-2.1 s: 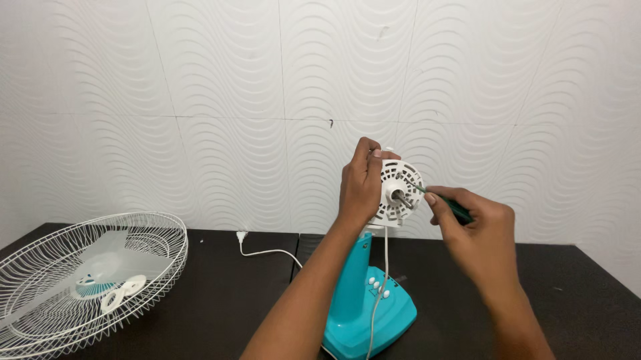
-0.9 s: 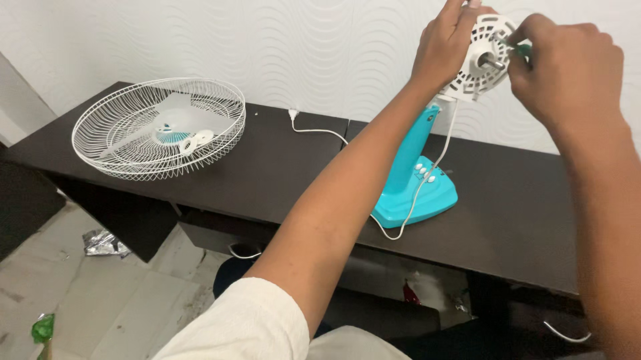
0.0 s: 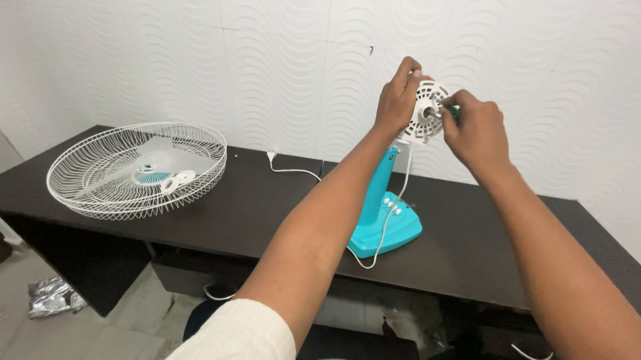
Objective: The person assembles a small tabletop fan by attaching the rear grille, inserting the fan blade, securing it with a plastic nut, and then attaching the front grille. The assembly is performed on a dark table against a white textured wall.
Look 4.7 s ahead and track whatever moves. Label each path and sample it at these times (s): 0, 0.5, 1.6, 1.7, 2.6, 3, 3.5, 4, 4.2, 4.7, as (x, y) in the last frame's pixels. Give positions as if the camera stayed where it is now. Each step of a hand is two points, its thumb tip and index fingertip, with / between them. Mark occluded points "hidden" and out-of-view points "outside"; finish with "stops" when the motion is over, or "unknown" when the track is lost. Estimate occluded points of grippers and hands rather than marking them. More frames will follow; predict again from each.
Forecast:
green-handled screwdriver: (452, 110) (457, 112) (461, 99) (463, 99) (452, 141) (452, 142) (451, 144) (451, 147) (451, 147) (443, 149)
right hand: (443, 110)/(447, 106) (449, 106)/(451, 104) (456, 102)/(457, 98) (455, 103)/(456, 102) (441, 139)/(440, 133) (434, 142)/(434, 134) (444, 143)/(446, 132) (445, 149)/(445, 140) (445, 147)/(444, 138) (437, 148)/(437, 141)

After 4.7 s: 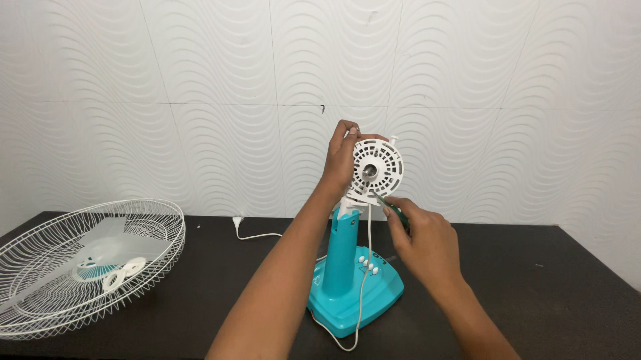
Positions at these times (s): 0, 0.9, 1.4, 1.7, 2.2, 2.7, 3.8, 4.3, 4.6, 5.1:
green-handled screwdriver: (394, 209) (416, 190) (399, 186) (401, 203) (419, 185) (412, 190) hidden (404, 236) (401, 253) (394, 246)
left hand: (353, 127)/(359, 133) (359, 128)/(365, 133) (359, 126)/(367, 131) (360, 127)/(367, 134) (355, 128)/(362, 133) (352, 125)/(358, 131) (354, 131)/(360, 134) (277, 181)/(283, 182) (258, 239)/(257, 240) (296, 263)/(296, 263)
right hand: (387, 211)/(388, 201) (405, 185)/(402, 178) (408, 208)/(399, 182) (391, 204)/(396, 186) (409, 184)/(402, 176) (404, 190)/(398, 180) (401, 214)/(392, 184) (396, 243)/(398, 225) (394, 259)/(393, 248) (379, 272)/(388, 249)

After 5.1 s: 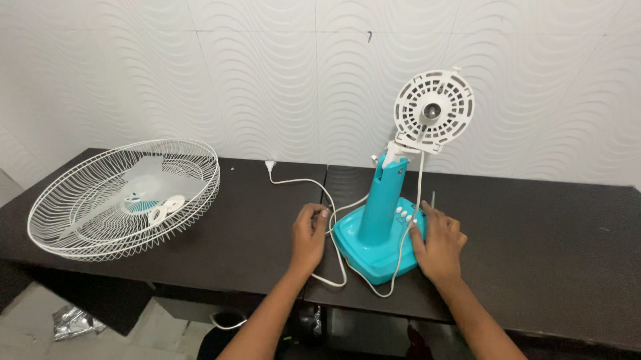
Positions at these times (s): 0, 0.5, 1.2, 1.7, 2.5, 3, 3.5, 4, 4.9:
green-handled screwdriver: (432, 205) (420, 209) (394, 231) (390, 232) (387, 231) (379, 229) (393, 225) (529, 227) (517, 219)
teal fan stand with white motor: (386, 188) (372, 180) (369, 173) stops
left hand: (325, 215)/(325, 215) (355, 233)/(354, 230) (359, 233)/(357, 229) stops
right hand: (412, 230)/(425, 208) (406, 220)/(415, 208) (377, 233)/(381, 226) (373, 236)/(379, 233) (370, 241)/(373, 230) (371, 239)/(369, 228) (389, 237)/(386, 232) (511, 228)/(516, 227) (506, 226)/(509, 223)

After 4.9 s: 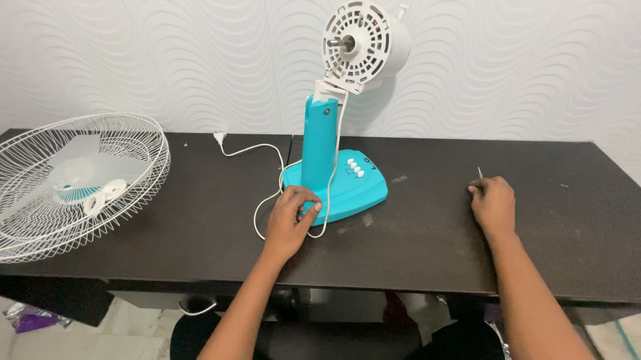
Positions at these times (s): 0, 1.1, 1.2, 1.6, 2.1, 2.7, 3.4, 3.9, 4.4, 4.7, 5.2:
green-handled screwdriver: (482, 181) (522, 180) (520, 175) (521, 178) (537, 186) (343, 241) (252, 234) (254, 219) (261, 217) (260, 217) hidden
white wire rear grille with open hub: (69, 184) (69, 184) (69, 184) (69, 184) (69, 184) (69, 184) (69, 184) (69, 184) (66, 164) (143, 181) (189, 182)
translucent three-blade fan propeller: (77, 174) (77, 174) (77, 174) (77, 174) (77, 174) (77, 174) (77, 174) (77, 174) (75, 152) (151, 170) (195, 174)
white plastic fan nuts: (105, 196) (105, 196) (105, 196) (105, 196) (105, 196) (105, 196) (105, 196) (105, 196) (125, 193) (177, 229) (227, 242)
left hand: (320, 207)/(318, 204) (318, 207)/(317, 203) (318, 208)/(316, 204) (316, 207)/(315, 203) (314, 209)/(313, 203) (292, 218)/(288, 206) (126, 216)/(119, 216) (121, 201)/(111, 206) (128, 206)/(118, 209) (184, 242)/(179, 242) (233, 271)/(225, 262)
right hand: (472, 188)/(475, 186) (507, 184)/(515, 187) (504, 185)/(511, 187) (507, 187)/(516, 190) (524, 191)/(530, 192) (323, 239)/(325, 232) (240, 245)/(239, 230) (242, 232)/(240, 221) (248, 225)/(247, 217) (263, 184)/(254, 197) (274, 200)/(264, 200)

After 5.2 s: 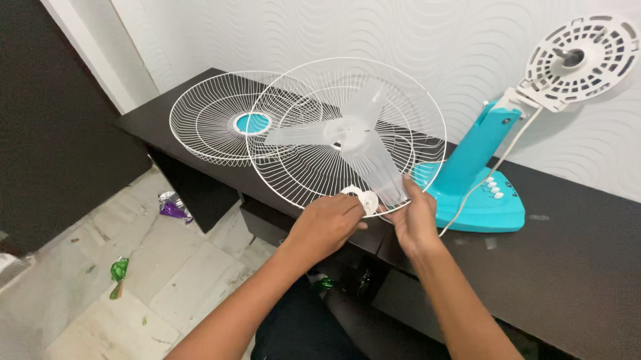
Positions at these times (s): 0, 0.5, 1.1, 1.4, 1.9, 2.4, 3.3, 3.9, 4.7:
white wire rear grille with open hub: (342, 139) (346, 139) (346, 146) (349, 151) (348, 156) (347, 158) (348, 156) (351, 152) (355, 152)
translucent three-blade fan propeller: (348, 133) (352, 132) (350, 138) (354, 139) (354, 147) (351, 150) (350, 147) (338, 118) (229, 101)
white plastic fan nuts: (362, 200) (373, 202) (375, 200) (353, 155) (346, 167) (331, 152) (283, 144) (253, 138) (253, 138)
left hand: (364, 226)/(359, 216) (359, 217)/(387, 182) (368, 217)/(389, 197) (345, 175)/(349, 142) (346, 184)/(349, 157) (334, 165)/(336, 140) (284, 110)/(267, 90) (329, 149)/(319, 96) (237, 119)/(211, 105)
right hand: (408, 179)/(394, 176) (414, 176)/(400, 176) (413, 180)/(397, 180) (414, 183)/(397, 183) (411, 189)/(397, 189) (411, 191)/(397, 191) (413, 188)/(399, 190) (415, 191)/(401, 193) (425, 199)/(419, 192)

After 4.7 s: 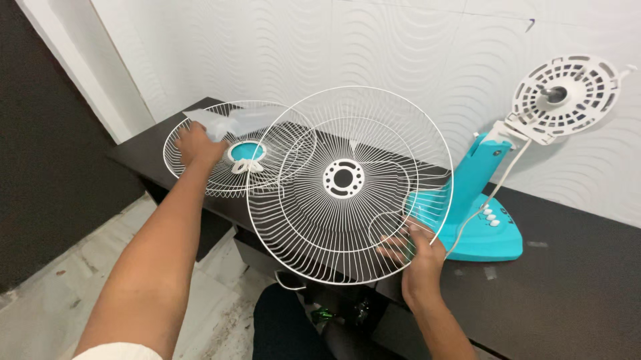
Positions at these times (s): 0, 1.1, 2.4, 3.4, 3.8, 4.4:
teal fan stand with white motor: (478, 168) (478, 168) (518, 219) (501, 225) (482, 231) (483, 215)
white wire rear grille with open hub: (344, 178) (337, 207) (327, 212) (384, 162) (421, 174) (393, 211)
translucent three-blade fan propeller: (221, 126) (228, 146) stops
left hand: (229, 144)/(203, 130) (250, 185)/(268, 176) (239, 194)/(259, 186) (273, 156)/(298, 147) (315, 162)/(335, 155) (299, 193)/(316, 181)
right hand: (414, 225)/(408, 217) (484, 198)/(476, 204) (491, 229)/(488, 203) (479, 239)/(481, 214) (468, 236)/(461, 211) (453, 223)/(449, 187)

